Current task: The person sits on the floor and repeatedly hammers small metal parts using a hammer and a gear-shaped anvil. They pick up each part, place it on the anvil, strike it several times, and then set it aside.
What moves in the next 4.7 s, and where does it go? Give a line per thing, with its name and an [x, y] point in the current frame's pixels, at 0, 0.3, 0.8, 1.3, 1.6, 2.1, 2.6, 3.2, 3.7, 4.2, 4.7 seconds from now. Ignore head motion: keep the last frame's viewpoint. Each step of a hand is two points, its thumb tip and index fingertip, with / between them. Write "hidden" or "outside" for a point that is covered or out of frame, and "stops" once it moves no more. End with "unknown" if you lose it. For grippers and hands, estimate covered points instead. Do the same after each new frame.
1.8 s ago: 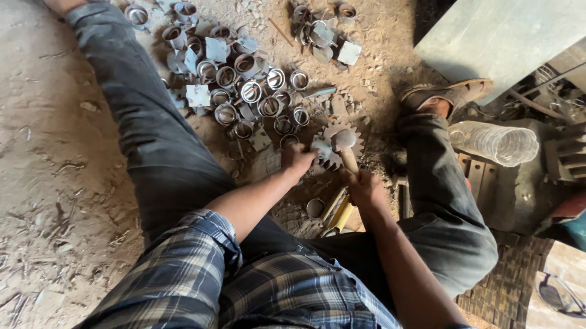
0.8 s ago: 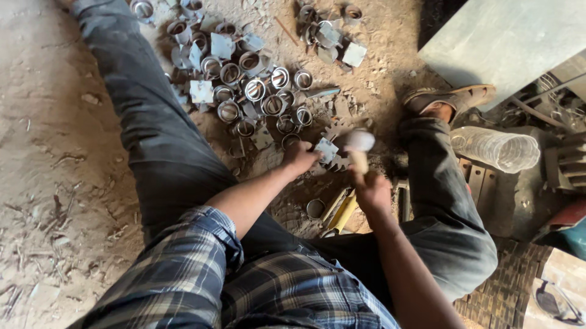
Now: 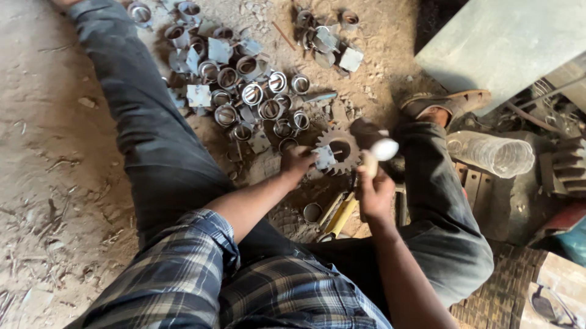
wooden-handled hammer: [372, 155] [352, 151] [338, 159] [341, 151] [364, 146] [351, 150] [337, 158] [363, 148] [339, 149] stops
left hand: [317, 156]/[315, 152] [317, 154]/[311, 146] [318, 158]/[309, 148] [323, 163]/[323, 162] [315, 157]/[315, 159] stops
right hand: [362, 167]/[357, 166] [350, 170]/[349, 183] [335, 182]/[334, 176] [338, 168]/[341, 185] [356, 163]/[353, 171] [348, 169]/[346, 184] [334, 175]/[343, 185] [358, 169]/[356, 180] [338, 168]/[340, 181] [342, 170]/[340, 183] [340, 170]/[337, 185]

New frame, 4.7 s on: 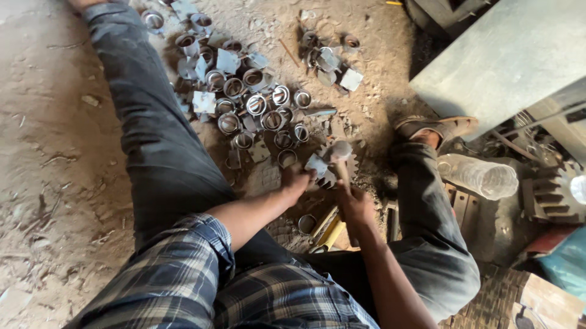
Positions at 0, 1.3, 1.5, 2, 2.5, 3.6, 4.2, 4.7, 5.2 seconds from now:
wooden-handled hammer: [341, 163] [343, 166] [351, 169] [347, 162] [348, 161] [342, 172] [343, 171] [337, 172] [393, 162]
metal ring with square plate: [316, 166] [323, 175] [323, 173] [314, 169] [288, 152] [346, 58] [346, 58] hidden hidden
metal ring with square plate: [302, 100] [302, 100] [302, 100] [302, 100] [302, 100] hidden hidden [310, 137] [328, 173]
left hand: [316, 171]/[314, 168] [320, 177]/[315, 173] [319, 176]/[312, 172] [309, 173]/[305, 169] [282, 153]/[283, 151] [293, 113]/[308, 94] [289, 98]/[303, 79] [294, 126]/[305, 137] [324, 177]/[324, 169]
right hand: [341, 183]/[336, 198] [341, 185]/[340, 201] [350, 186]/[352, 205] [346, 181]/[344, 197] [337, 183]/[333, 195] [334, 193]/[332, 204] [337, 193]/[337, 200] [334, 190]/[334, 204] [380, 177]/[371, 187]

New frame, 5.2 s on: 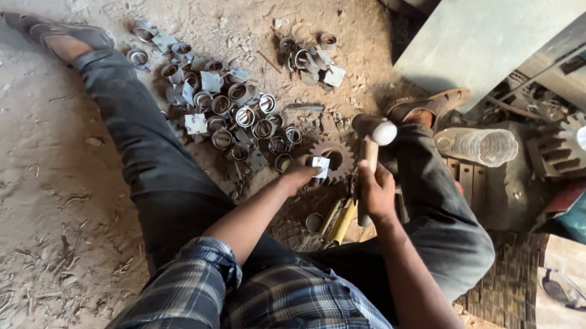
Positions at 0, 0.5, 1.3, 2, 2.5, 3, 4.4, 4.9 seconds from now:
wooden-handled hammer: [374, 144] [377, 147] [342, 163] [331, 166] [342, 158] [331, 166] [336, 163] [371, 149]
left hand: [319, 171]/[318, 164] [310, 166]/[304, 164] [312, 164]/[307, 166] [313, 164]/[309, 160] [314, 168]/[313, 170] [311, 169]/[309, 168] [312, 165]/[311, 166] [311, 165]/[306, 166]
right hand: [363, 162]/[358, 173] [367, 162]/[361, 173] [341, 175]/[344, 194] [331, 181]/[340, 190] [346, 172]/[342, 190] [330, 183]/[339, 190] [333, 178]/[337, 195] [366, 165]/[359, 182]

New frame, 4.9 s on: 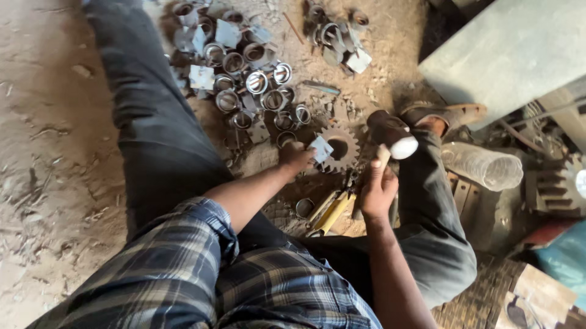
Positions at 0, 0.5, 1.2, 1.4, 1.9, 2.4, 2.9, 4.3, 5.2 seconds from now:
wooden-handled hammer: [387, 146] [374, 154] [344, 154] [356, 149] [346, 152] [342, 153] [351, 148] [353, 152] [333, 163]
metal ring with square plate: [320, 149] [321, 157] [317, 154] [318, 153] [320, 153] [321, 159] [324, 149] [322, 146] [410, 114]
left hand: [314, 149]/[308, 149] [315, 155]/[309, 155] [317, 157]/[314, 152] [316, 154]/[314, 148] [318, 154]/[309, 150] [316, 152]/[308, 149] [319, 151]/[315, 155] [320, 149]/[315, 146] [385, 124]/[405, 99]
right hand: [379, 161]/[366, 177] [366, 166]/[357, 181] [344, 167]/[338, 185] [355, 164]/[350, 180] [343, 168]/[342, 182] [338, 167]/[339, 188] [350, 165]/[346, 175] [349, 171]/[350, 188] [328, 189]/[334, 186]

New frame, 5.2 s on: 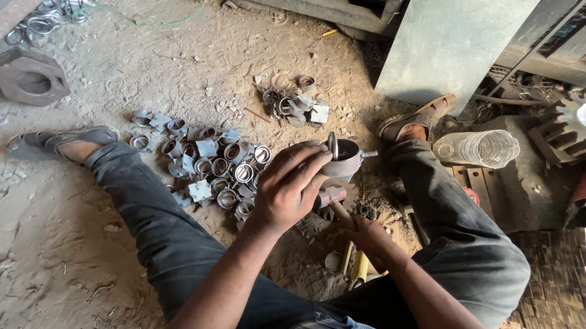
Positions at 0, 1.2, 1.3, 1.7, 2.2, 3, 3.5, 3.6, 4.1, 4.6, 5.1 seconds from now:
wooden-handled hammer: [337, 206] [364, 178] [365, 180] [340, 191] [330, 189] [327, 188] [341, 193] [339, 199] [332, 197] [333, 201] [330, 196]
metal ring with square plate: [341, 159] [324, 196] [325, 199] [326, 202] [327, 202] [329, 200] [319, 196] [313, 185] [321, 150] [329, 159] [296, 197]
left hand: [329, 173]/[327, 153] [318, 196]/[316, 191] [318, 198]/[311, 190] [320, 202]/[304, 192] [320, 201]/[306, 194] [319, 202]/[302, 194] [312, 197]/[305, 186] [309, 191]/[305, 177] [314, 167]/[307, 147] [319, 173]/[309, 154] [290, 186]/[287, 190]
right hand: [342, 231]/[349, 225] [367, 199]/[371, 217] [365, 195]/[366, 214] [346, 207]/[351, 223] [336, 205]/[340, 222] [333, 205]/[340, 217] [348, 210]/[354, 224] [346, 214]/[355, 225] [338, 221]/[346, 224] [335, 223]/[346, 223] [334, 221]/[341, 219]

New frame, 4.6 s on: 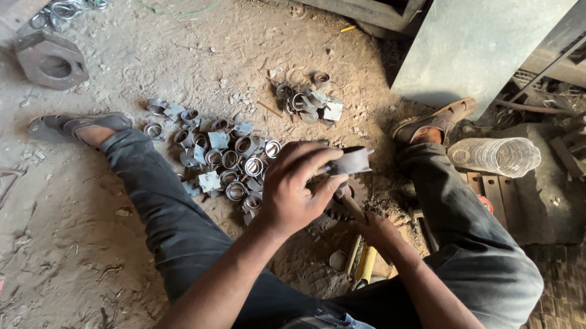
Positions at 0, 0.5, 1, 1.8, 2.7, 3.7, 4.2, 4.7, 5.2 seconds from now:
wooden-handled hammer: [350, 202] [347, 197] [348, 200] [348, 200] [410, 179] [406, 198] [402, 196] [355, 194] [352, 194]
metal ring with square plate: [350, 161] [312, 196] [291, 62] [291, 62] [291, 62] hidden hidden hidden hidden
metal ring with square plate: [244, 145] [244, 145] [244, 145] [246, 148] [331, 200] [321, 199] [322, 200] [323, 198] [328, 202]
left hand: [340, 176]/[332, 156] [307, 185]/[303, 189] [291, 162]/[288, 160] [257, 148]/[254, 147] [331, 200]/[331, 197] [327, 203]/[321, 197] stops
right hand: [351, 224]/[362, 225] [350, 223]/[357, 220] [351, 225]/[362, 219] [351, 219]/[357, 226] [394, 199]/[391, 212] [397, 221]/[385, 222] [392, 219]/[382, 222] [357, 207]/[360, 218] [356, 210]/[357, 224]

